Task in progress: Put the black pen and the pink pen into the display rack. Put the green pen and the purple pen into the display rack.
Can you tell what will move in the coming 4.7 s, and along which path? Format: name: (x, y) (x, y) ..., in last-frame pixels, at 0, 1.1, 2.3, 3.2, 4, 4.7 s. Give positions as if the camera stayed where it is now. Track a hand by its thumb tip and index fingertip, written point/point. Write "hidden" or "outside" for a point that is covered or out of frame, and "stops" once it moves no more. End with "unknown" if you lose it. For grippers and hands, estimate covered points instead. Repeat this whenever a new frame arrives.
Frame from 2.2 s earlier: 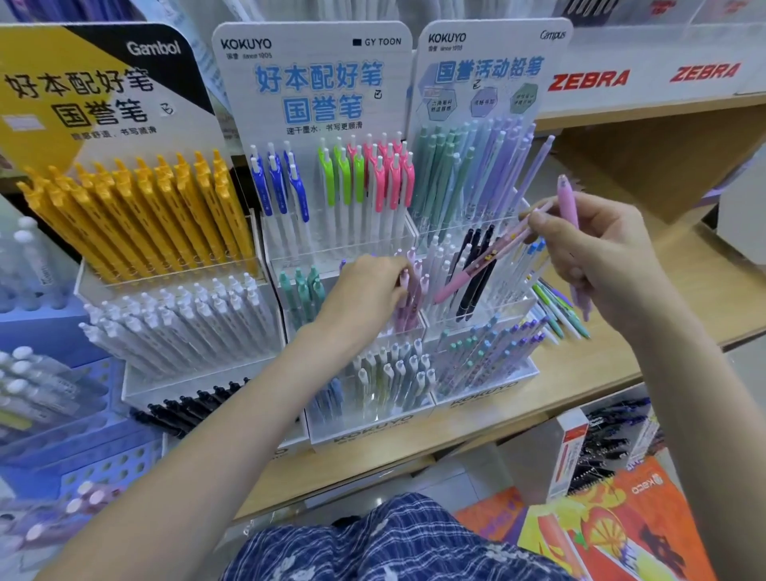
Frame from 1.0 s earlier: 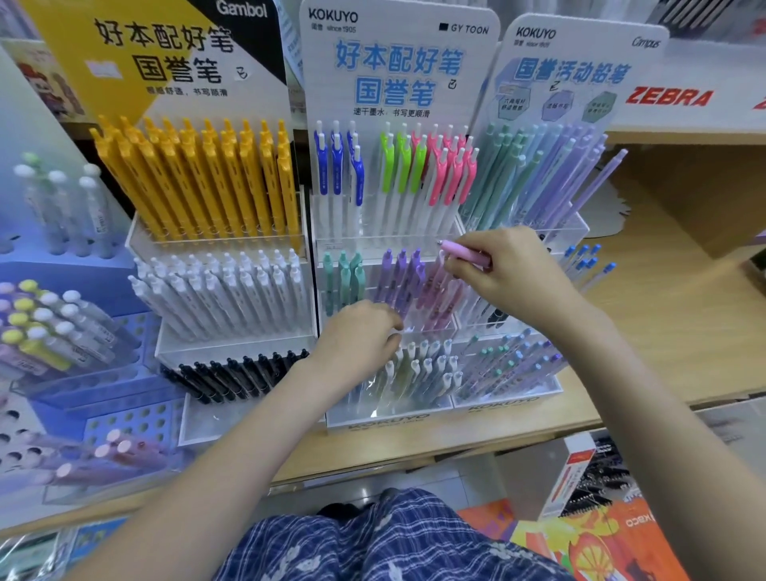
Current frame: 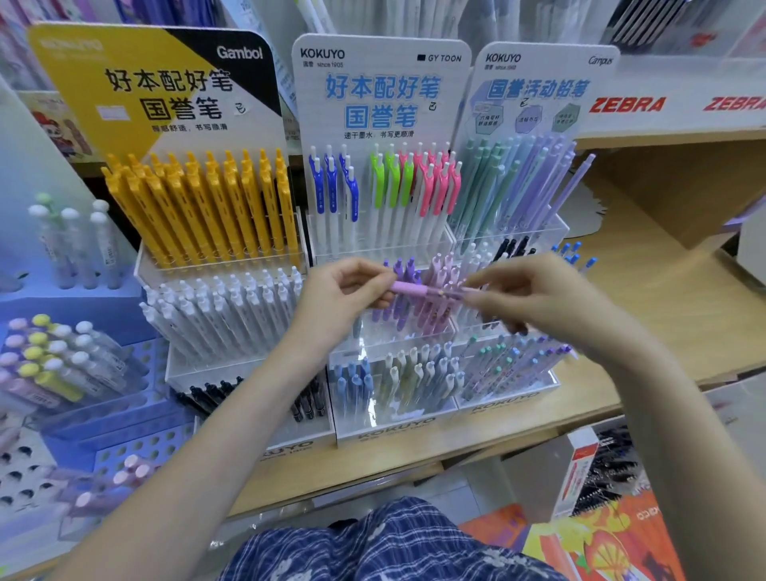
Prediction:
light pink pen: (431, 291) (430, 276) hidden hidden hidden hidden
teal pen: hidden hidden hidden hidden (585, 362) (612, 341)
pile of assorted pens: (572, 319) (572, 319) (572, 319) (572, 319) (552, 319) (549, 319)
left hand: (392, 285)/(398, 279) (418, 280)/(415, 260) (416, 268)/(415, 261) (627, 302)/(618, 294) (571, 364)/(551, 349) (557, 331)/(526, 316)
right hand: (460, 299)/(457, 296) (432, 251)/(422, 246) (419, 257)/(418, 250) (590, 325)/(580, 304) (578, 354)/(566, 315) (592, 336)/(586, 307)

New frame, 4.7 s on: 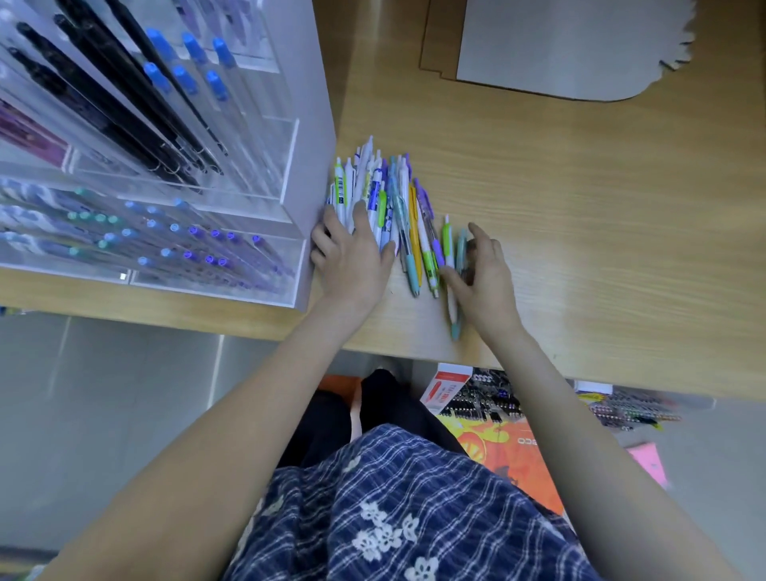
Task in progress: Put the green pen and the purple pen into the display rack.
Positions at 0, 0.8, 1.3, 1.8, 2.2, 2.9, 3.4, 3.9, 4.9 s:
white pen: hidden hidden hidden (345, 242) outside outside hidden hidden hidden
pale yellow patterned pen: (367, 203) (367, 203) (351, 175) (104, 269) hidden hidden hidden hidden hidden
purple pen: (429, 222) (472, 196) (513, 163) (265, 227) hidden hidden hidden hidden hidden
white pen with green clip: (449, 258) (458, 216) (503, 195) (426, 201) outside hidden outside outside outside
teal pen: (460, 281) (483, 280) (500, 279) (409, 321) outside outside hidden hidden outside
pile of assorted pens: (383, 216) (385, 209) (378, 238) stops
left hand: (387, 238)/(356, 200) (352, 233)/(331, 211) (334, 238)/(323, 200) (302, 260)/(299, 199) outside outside outside outside outside
right hand: (442, 263)/(470, 219) (452, 244)/(466, 222) (478, 207)/(478, 208) (389, 197)/(381, 211) outside outside outside outside outside

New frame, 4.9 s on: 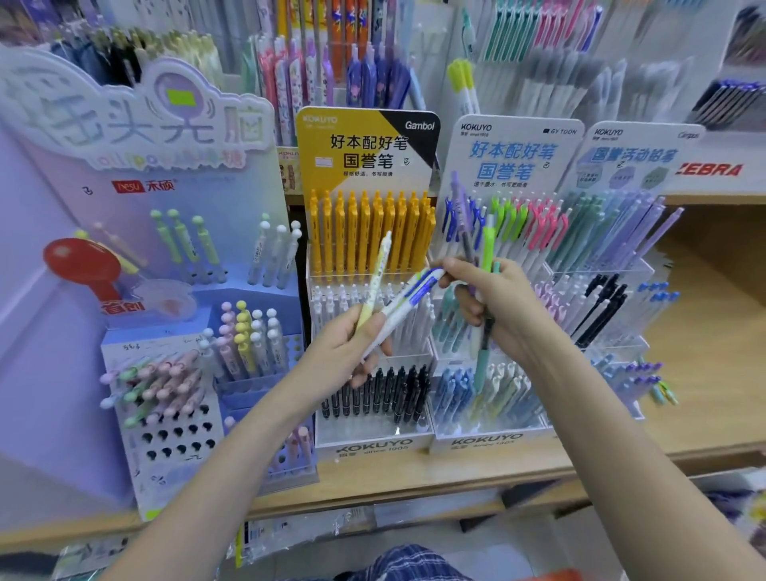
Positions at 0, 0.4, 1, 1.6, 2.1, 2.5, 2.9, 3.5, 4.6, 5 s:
white pen with blue clip: (403, 308) (479, 250) (482, 230) (469, 233) (470, 235) hidden hidden hidden hidden hidden
white pen with green clip: hidden hidden (401, 238) (400, 241) (397, 242) (453, 264) (534, 219) (517, 222) hidden hidden
pale yellow patterned pen: (375, 281) (427, 243) (385, 232) (385, 236) (375, 240) (439, 255) (419, 249) (423, 245) (464, 270) (534, 323)
white pen: hidden hidden (404, 253) (403, 258) (391, 278) (451, 281) (427, 270) (429, 259) (464, 284) (437, 329)
purple pen: (462, 222) (578, 159) (465, 149) (430, 189) (435, 185) (486, 189) (620, 139) (485, 173) (516, 192) (598, 243)
white pen with green clip: (487, 252) (592, 199) (501, 186) (471, 205) (472, 198) (518, 217) (639, 180) (532, 195) (542, 220) (631, 267)
teal pen: (485, 341) (567, 299) (568, 272) (569, 249) (551, 277) (535, 304) (618, 275) (550, 202) (545, 304) (638, 347)
left hand: (385, 314)/(395, 317) (435, 274)/(432, 259) (403, 255)/(407, 257) (399, 262)/(404, 270) (395, 268)/(406, 261) (445, 286)/(454, 282) (425, 277)/(426, 285) (425, 266)/(432, 274) (455, 290)/(453, 292) (440, 333)/(441, 316)
right hand: (445, 263)/(434, 270) (536, 215)/(533, 209) (482, 191)/(486, 195) (470, 207)/(468, 197) (467, 208)/(471, 201) (475, 234)/(476, 247) (592, 182)/(589, 191) (511, 193)/(520, 205) (498, 231)/(498, 246) (576, 282)/(580, 291)

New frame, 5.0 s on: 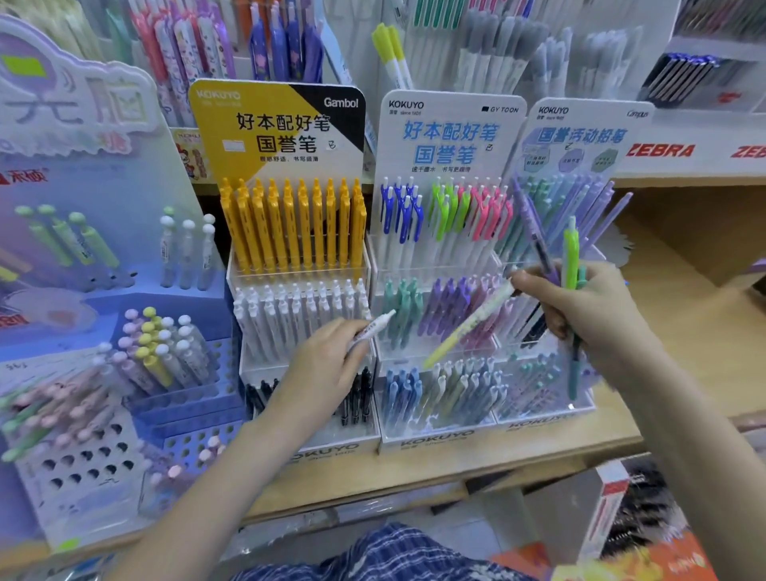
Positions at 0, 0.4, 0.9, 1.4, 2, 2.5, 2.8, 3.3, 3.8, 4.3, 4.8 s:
pale yellow patterned pen: (472, 322) (460, 386) (451, 397) hidden hidden hidden hidden hidden hidden hidden hidden
white pen: (370, 331) (381, 344) (381, 348) (385, 353) (413, 336) (356, 315) hidden hidden hidden hidden hidden
purple pen: (536, 234) (458, 341) (435, 365) (409, 367) (460, 270) (326, 281) (325, 309) (325, 277) (304, 283) (437, 294) (457, 306)
white pen with green clip: (570, 260) (497, 371) (479, 383) (453, 375) (490, 304) (382, 295) (380, 315) (370, 292) (466, 278) (509, 253) (487, 283)
teal pen: (576, 347) (512, 381) hidden hidden (497, 380) hidden hidden hidden (492, 367) (524, 350) hidden
left hand: (372, 335)/(376, 315) (381, 348)/(386, 331) (381, 351)/(384, 336) (386, 355)/(392, 341) (389, 355)/(401, 347) (298, 366)/(310, 347) (299, 364)/(310, 347) (303, 351)/(313, 338) (314, 257)/(327, 232) (450, 307)/(454, 265) (394, 352)/(401, 346)
right hand: (514, 277)/(518, 287) (473, 370)/(481, 374) (464, 382)/(470, 383) (444, 376)/(444, 363) (448, 313)/(443, 318) (364, 297)/(365, 293) (363, 316)/(368, 311) (341, 300)/(359, 302) (423, 291)/(417, 296) (458, 276)/(457, 282) (466, 294)/(461, 286)

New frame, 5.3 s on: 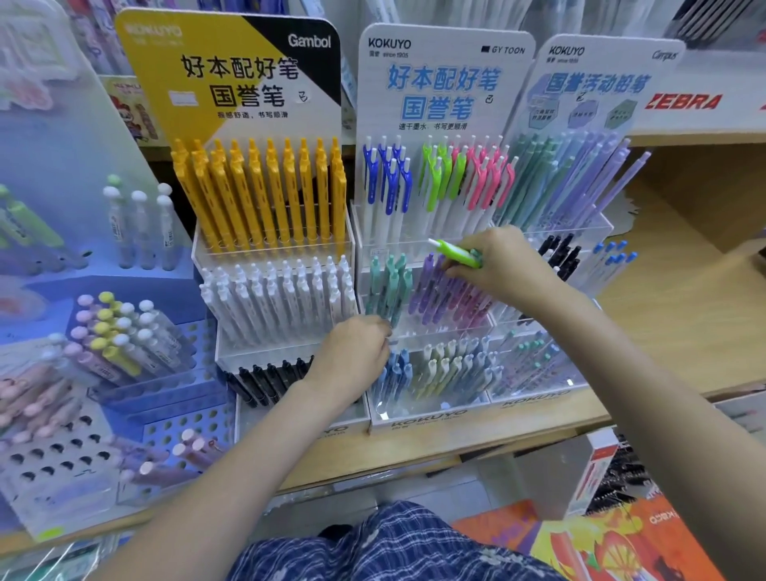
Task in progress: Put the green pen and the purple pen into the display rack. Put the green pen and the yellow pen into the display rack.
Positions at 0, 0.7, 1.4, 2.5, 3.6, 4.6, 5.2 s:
white pen with green clip: (458, 254) (465, 248) (440, 228) (451, 180) hidden hidden hidden
teal pen: hidden hidden (623, 266) hidden (444, 261) (378, 293) hidden
left hand: (380, 333)/(384, 333) (386, 331)/(397, 324) (385, 198)/(390, 199) (366, 241)/(372, 240) (346, 276)/(361, 251) (343, 280)/(356, 251) (447, 284)/(465, 259)
right hand: (446, 269)/(441, 259) (445, 255)/(455, 249) (473, 213)/(491, 231) (440, 192)/(458, 213) (463, 235)/(468, 231) (367, 277)/(389, 287) (575, 293)/(569, 291)

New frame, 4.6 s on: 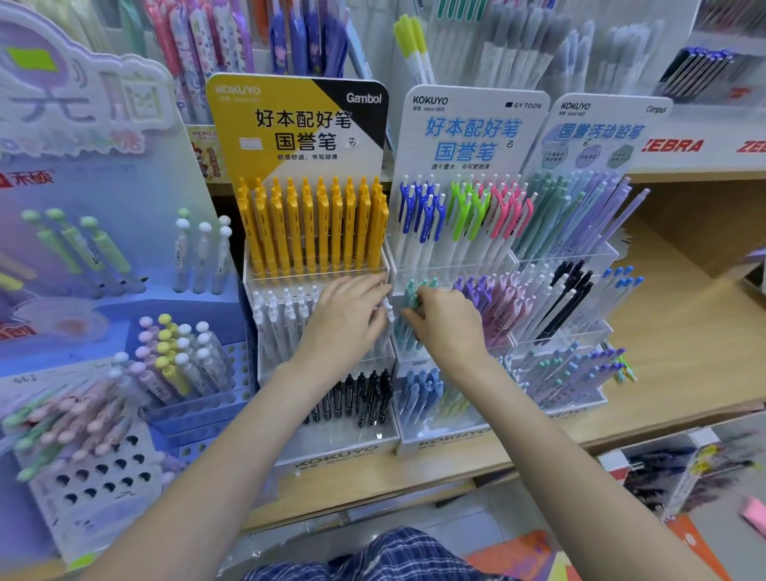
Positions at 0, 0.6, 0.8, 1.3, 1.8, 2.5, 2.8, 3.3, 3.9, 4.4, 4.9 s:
pile of assorted pens: (624, 369) (624, 369) (624, 369) (624, 369) (624, 369) (593, 324) (587, 328) (579, 330) (573, 337) (573, 337) hidden
green-clip and blue pens bunch: hidden hidden hidden hidden hidden hidden hidden hidden (610, 329) (609, 458) (566, 545)
yellow and teal pens bunch: hidden hidden hidden (617, 346) (617, 346) (619, 342) (622, 341) (644, 336) (674, 330) (709, 450) outside
slim white pen: hidden hidden hidden (637, 288) (590, 303) hidden hidden hidden hidden hidden hidden
left hand: (383, 302)/(393, 276) (481, 304)/(496, 281) (590, 317)/(596, 305) (658, 326)/(642, 318) (612, 365)/(584, 343) (577, 346)/(551, 331) (568, 347)/(552, 337) (591, 333)/(570, 324) (620, 330)/(623, 332) (616, 460)/(620, 471) (569, 551)/(570, 559)
right hand: (402, 299)/(423, 308) (592, 313)/(585, 310) (639, 340)/(637, 333) (609, 331)/(595, 319) (541, 291)/(523, 291) (591, 344)/(601, 335) (599, 343)/(606, 332) (634, 350)/(634, 342) (635, 333)/(646, 344) (687, 454)/(691, 453) outside

